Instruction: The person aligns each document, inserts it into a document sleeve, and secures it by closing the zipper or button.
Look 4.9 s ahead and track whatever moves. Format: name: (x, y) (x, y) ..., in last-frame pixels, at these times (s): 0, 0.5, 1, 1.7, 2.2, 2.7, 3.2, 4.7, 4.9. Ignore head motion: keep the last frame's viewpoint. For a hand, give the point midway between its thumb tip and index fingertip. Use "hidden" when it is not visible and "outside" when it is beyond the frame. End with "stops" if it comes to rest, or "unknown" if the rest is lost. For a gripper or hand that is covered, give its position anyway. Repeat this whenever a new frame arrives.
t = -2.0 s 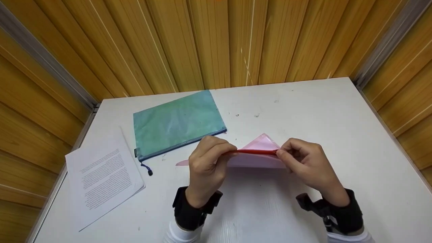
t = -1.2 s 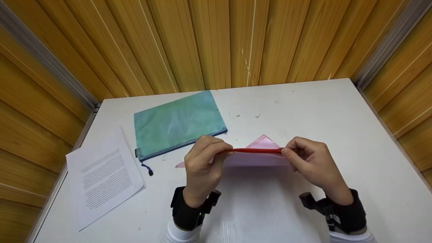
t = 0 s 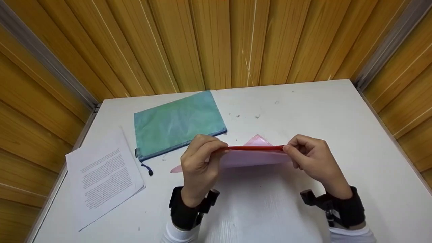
left hand: (231, 149) (230, 148) (228, 146) (224, 145) (223, 144) (221, 145) (219, 144) (210, 141) (210, 141)
right hand: (289, 154) (290, 154) (293, 152) (296, 150) (299, 149) (301, 149) (305, 147) (313, 146) (314, 146)

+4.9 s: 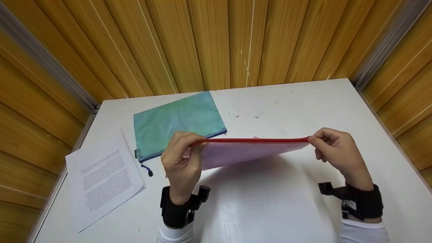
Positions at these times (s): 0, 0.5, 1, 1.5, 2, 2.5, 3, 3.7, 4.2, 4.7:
left hand: (209, 141) (208, 141) (209, 141) (208, 140) (209, 140) (210, 139) (215, 140) (220, 143) (229, 147) (238, 151)
right hand: (314, 145) (316, 144) (317, 143) (320, 142) (320, 142) (321, 142) (322, 144) (304, 147) (276, 157) (272, 164)

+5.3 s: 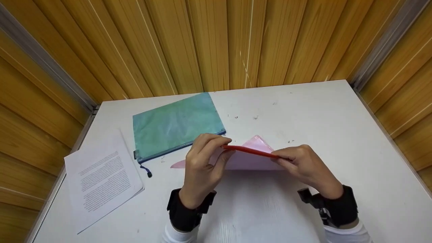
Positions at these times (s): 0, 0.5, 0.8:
pink mesh zipper pouch: (243, 158) (243, 150) (251, 138)
left hand: (236, 148) (227, 142) (210, 132)
right hand: (276, 161) (282, 156) (292, 150)

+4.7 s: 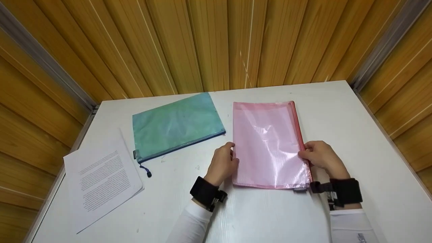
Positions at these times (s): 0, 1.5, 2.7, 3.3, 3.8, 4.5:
pink mesh zipper pouch: (269, 143) (267, 139) (265, 129) (266, 124) stops
left hand: (239, 154) (244, 177) (240, 165) (242, 165) (243, 167) (225, 164)
right hand: (305, 155) (308, 164) (299, 163) (298, 155) (299, 157) (281, 154)

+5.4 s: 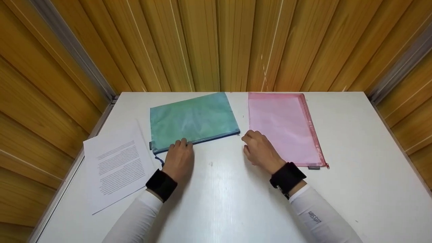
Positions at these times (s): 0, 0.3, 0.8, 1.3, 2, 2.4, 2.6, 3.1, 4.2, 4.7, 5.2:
green-blue mesh zipper pouch: (193, 122) (193, 122) (193, 121) (193, 122) (193, 122) (199, 128) (203, 133) (219, 140) (233, 146) stops
left hand: (191, 151) (184, 150) (176, 152) (174, 152) (176, 141) (200, 144) (208, 148) (237, 151) (247, 156) (249, 159) (250, 158)
right hand: (249, 145) (241, 144) (233, 142) (235, 144) (235, 144) (222, 144) (220, 147) (242, 148) (251, 162) (249, 163) (254, 161)

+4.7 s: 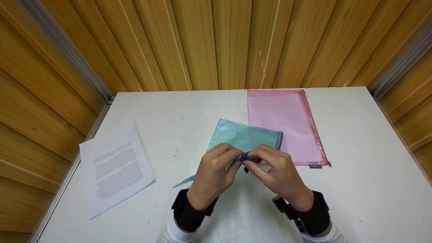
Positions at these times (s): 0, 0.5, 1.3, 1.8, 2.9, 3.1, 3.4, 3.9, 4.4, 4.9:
right hand: (249, 164) (254, 163) (255, 167) (257, 165) (258, 165) stops

